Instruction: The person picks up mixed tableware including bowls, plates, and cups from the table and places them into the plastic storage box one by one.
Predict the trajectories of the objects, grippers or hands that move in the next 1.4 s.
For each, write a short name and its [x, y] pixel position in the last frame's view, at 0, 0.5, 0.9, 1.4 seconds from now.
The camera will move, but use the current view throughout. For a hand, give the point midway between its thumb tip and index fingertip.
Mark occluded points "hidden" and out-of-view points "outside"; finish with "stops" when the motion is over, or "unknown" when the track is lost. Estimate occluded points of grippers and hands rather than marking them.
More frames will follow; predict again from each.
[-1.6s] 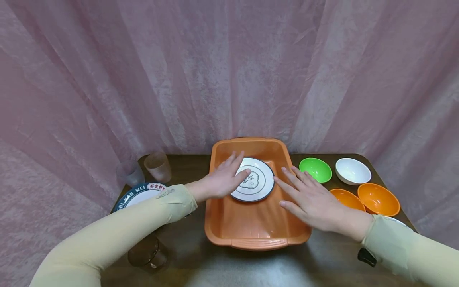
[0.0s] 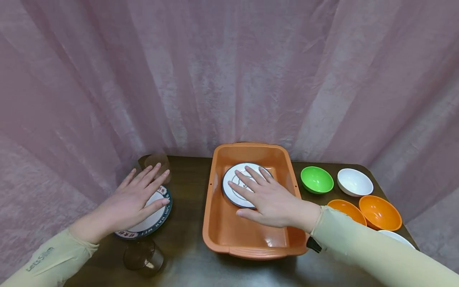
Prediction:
left hand: [166, 185] [142, 191] [125, 196] [98, 204]
right hand: [231, 197] [198, 199] [172, 204] [167, 205]

